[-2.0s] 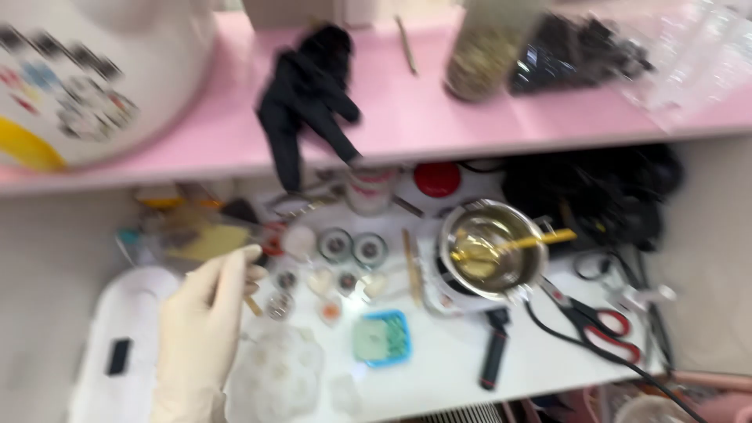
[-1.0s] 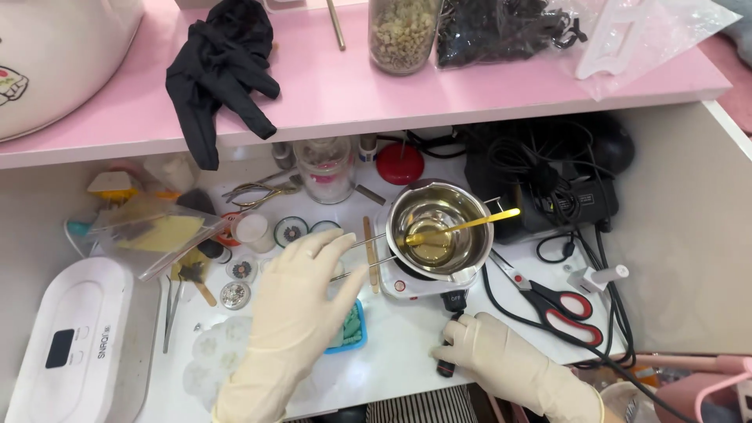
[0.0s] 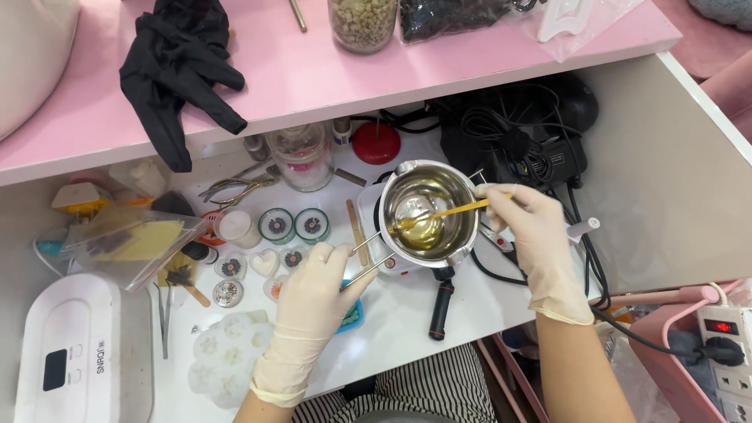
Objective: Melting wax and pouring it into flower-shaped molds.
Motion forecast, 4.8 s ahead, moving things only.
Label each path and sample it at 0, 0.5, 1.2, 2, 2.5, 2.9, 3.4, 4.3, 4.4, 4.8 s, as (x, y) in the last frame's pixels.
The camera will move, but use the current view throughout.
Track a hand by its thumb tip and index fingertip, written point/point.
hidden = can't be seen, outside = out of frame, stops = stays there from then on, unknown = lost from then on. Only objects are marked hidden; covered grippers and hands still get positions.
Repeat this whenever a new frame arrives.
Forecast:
steel melting pot with wire handle: (429, 213) (418, 195) (416, 197) (467, 261) (392, 178) (364, 169) (356, 170) (427, 212) stops
long gold stirring spoon: (444, 213) (459, 202) (458, 211) (498, 237) (417, 167) (389, 154) (382, 154) (453, 203) stops
black digital probe thermometer: (441, 310) (441, 310) (441, 310) (441, 310) (441, 310) (441, 310) (441, 310) (453, 312) (456, 313) (501, 300)
left hand: (372, 274)/(349, 250) (367, 264)/(346, 236) (378, 264)/(352, 240) (416, 315)/(394, 284) (352, 237)/(328, 217) (324, 228)/(299, 209) (318, 230)/(292, 211) (379, 263)/(359, 238) (384, 263)/(363, 241) (385, 266)/(358, 229)
right hand: (493, 193)/(483, 189) (510, 181)/(497, 179) (511, 190)/(499, 188) (545, 213)/(529, 206) (457, 278)/(480, 262) (447, 281)/(464, 291) (447, 283)/(466, 283) (437, 320)/(469, 338) (443, 317)/(470, 334) (497, 311)/(513, 310)

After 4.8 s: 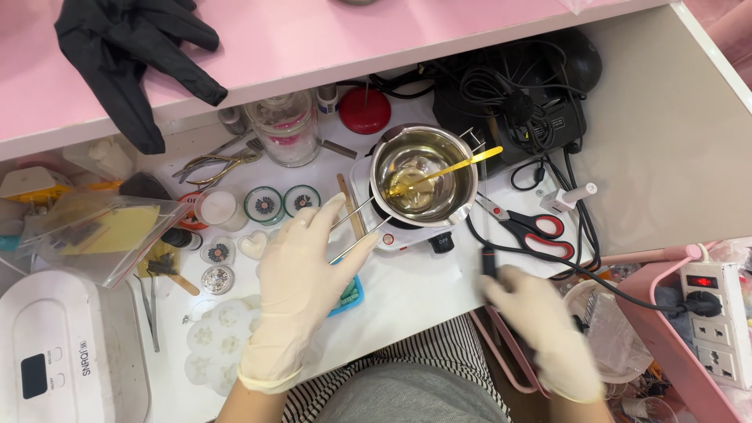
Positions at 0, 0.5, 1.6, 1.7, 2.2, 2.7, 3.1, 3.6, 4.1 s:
steel melting pot with wire handle: (424, 176) (443, 203) (443, 203) (443, 203) (443, 203) (419, 186) (410, 167) (367, 161) (340, 157)
long gold stirring spoon: (445, 172) (448, 179) (448, 179) (448, 179) (448, 179) (439, 180) (430, 188) (395, 173) (369, 170)
black digital probe thermometer: (490, 273) hidden (491, 136) (491, 138) (509, 124) (634, 133) (604, 147) (531, 135) (503, 137)
left hand: (373, 242)/(342, 204) (356, 200)/(350, 163) (421, 146)/(429, 139) (419, 148)/(426, 140) (399, 190)/(373, 134) (342, 259)/(330, 225) (332, 239)/(320, 219) (307, 239)/(292, 219) (283, 240)/(267, 219)

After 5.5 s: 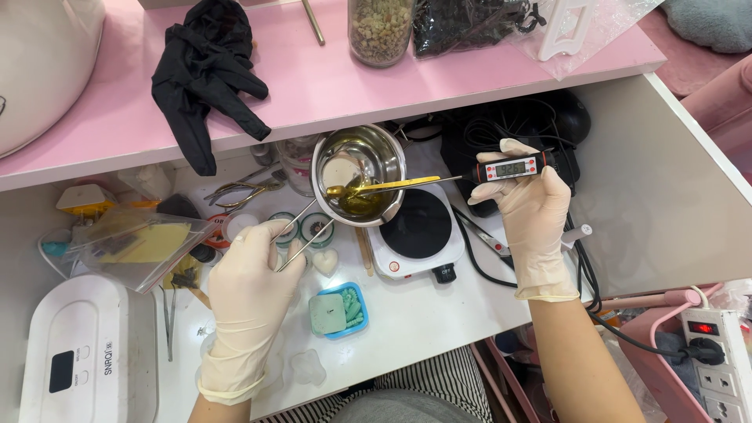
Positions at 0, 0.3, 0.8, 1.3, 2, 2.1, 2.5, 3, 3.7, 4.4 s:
steel melting pot with wire handle: (358, 175) (362, 180) (362, 182) (362, 184) (360, 184) (361, 183) (366, 184) (368, 184) (368, 188) (375, 187)
long gold stirring spoon: (384, 186) (389, 190) (390, 195) (390, 197) (391, 191) (392, 191) (396, 195) (398, 195) (399, 198) (403, 198)
black digital probe thermometer: (509, 169) (516, 173) (518, 176) (518, 177) (515, 178) (515, 179) (518, 179) (520, 179) (520, 179) (526, 180)
right hand: (551, 164)/(504, 145) (557, 170)/(512, 149) (549, 174)/(516, 153) (526, 184)/(514, 154) (532, 173)/(514, 156) (532, 176)/(512, 157) (536, 179)/(514, 159) (540, 180)/(517, 158) (538, 175)/(518, 160) (533, 174)/(523, 161)

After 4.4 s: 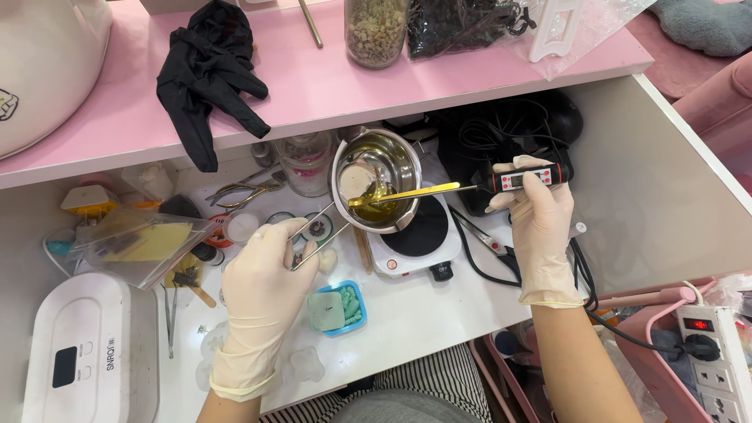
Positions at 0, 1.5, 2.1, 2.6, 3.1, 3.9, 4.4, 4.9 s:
steel melting pot with wire handle: (376, 180) (384, 181) (412, 206) (425, 201) stops
long gold stirring spoon: (404, 195) (414, 195) (445, 216) (449, 204) stops
black digital probe thermometer: (525, 179) (545, 178) (603, 183) (582, 171) (583, 179) (574, 179) (578, 177) (587, 178)
left hand: (313, 248)/(303, 224) (319, 253)/(307, 227) (348, 271)/(336, 243) (369, 267)/(356, 242) (375, 266)/(362, 234) stops
right hand: (532, 172)/(522, 160) (554, 172)/(540, 161) (558, 171)/(588, 157) (546, 163)/(553, 161) (551, 175)/(560, 162) (541, 177)/(538, 166) (544, 173)/(543, 166) (560, 171)/(556, 167)

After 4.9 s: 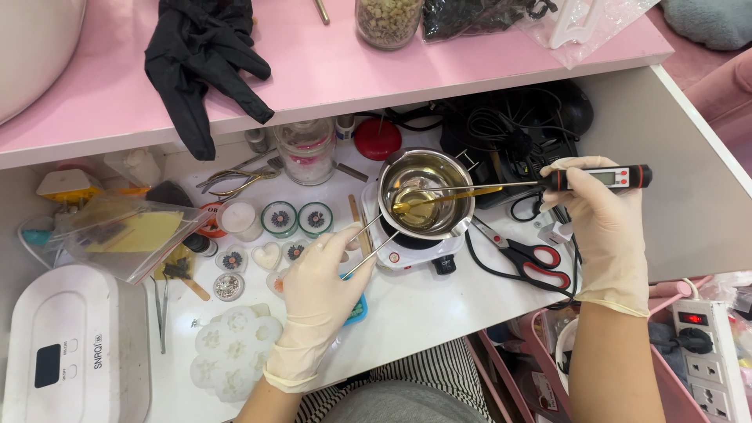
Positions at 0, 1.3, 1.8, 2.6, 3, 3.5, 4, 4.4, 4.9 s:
black digital probe thermometer: (597, 179) (567, 221) (569, 223) (637, 227) outside (513, 279) (485, 233) (481, 230) (475, 226)
left hand: (373, 262)/(359, 228) (292, 219)/(294, 204) (319, 231)/(325, 225) (413, 266)/(410, 252) (327, 237)/(316, 233) (282, 226)/(278, 211) (281, 210)/(302, 207) (294, 183)/(353, 187) (386, 254)/(363, 203)
right hand: (570, 170)/(565, 165) (570, 210)/(549, 207) (574, 212)/(552, 208) (633, 222)/(608, 228) outside (521, 295)/(498, 275) (492, 241)/(469, 222) (504, 241)/(475, 222) (493, 175)/(483, 171)

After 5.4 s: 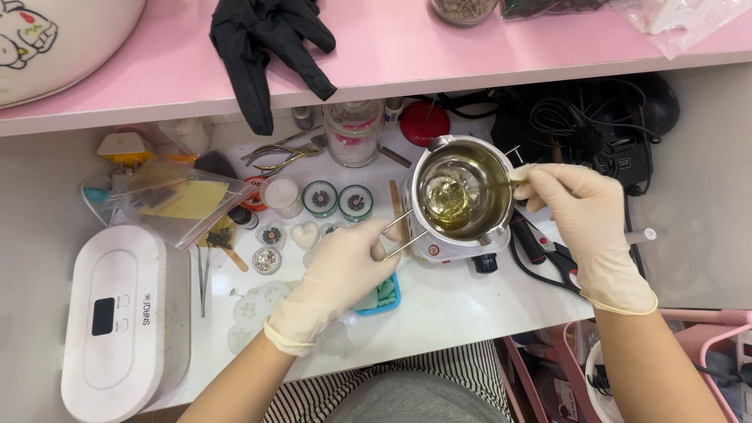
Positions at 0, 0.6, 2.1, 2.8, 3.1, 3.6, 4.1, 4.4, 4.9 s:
steel melting pot with wire handle: (461, 189) (454, 179) (455, 176) (457, 174) (461, 182) (458, 182) (463, 194) (464, 190) (480, 194)
long gold stirring spoon: (488, 189) (489, 193) (511, 182) (501, 204) (505, 203) (499, 205) (512, 205) (495, 206) (495, 206)
left hand: (394, 258)/(393, 240) (386, 253)/(383, 232) (388, 246)/(384, 220) (394, 250)/(388, 219) (395, 255)/(391, 225) (395, 256)/(391, 225) (409, 262)/(400, 238) (422, 259)/(400, 219) (259, 294)/(249, 276)
right hand: (539, 172)/(526, 172) (554, 161)/(537, 167) (562, 189)/(545, 183) (560, 200)/(545, 198) (567, 196)/(550, 195) (563, 196)/(545, 195) (567, 190)/(549, 188) (586, 190)/(559, 177) (429, 334)/(427, 330)

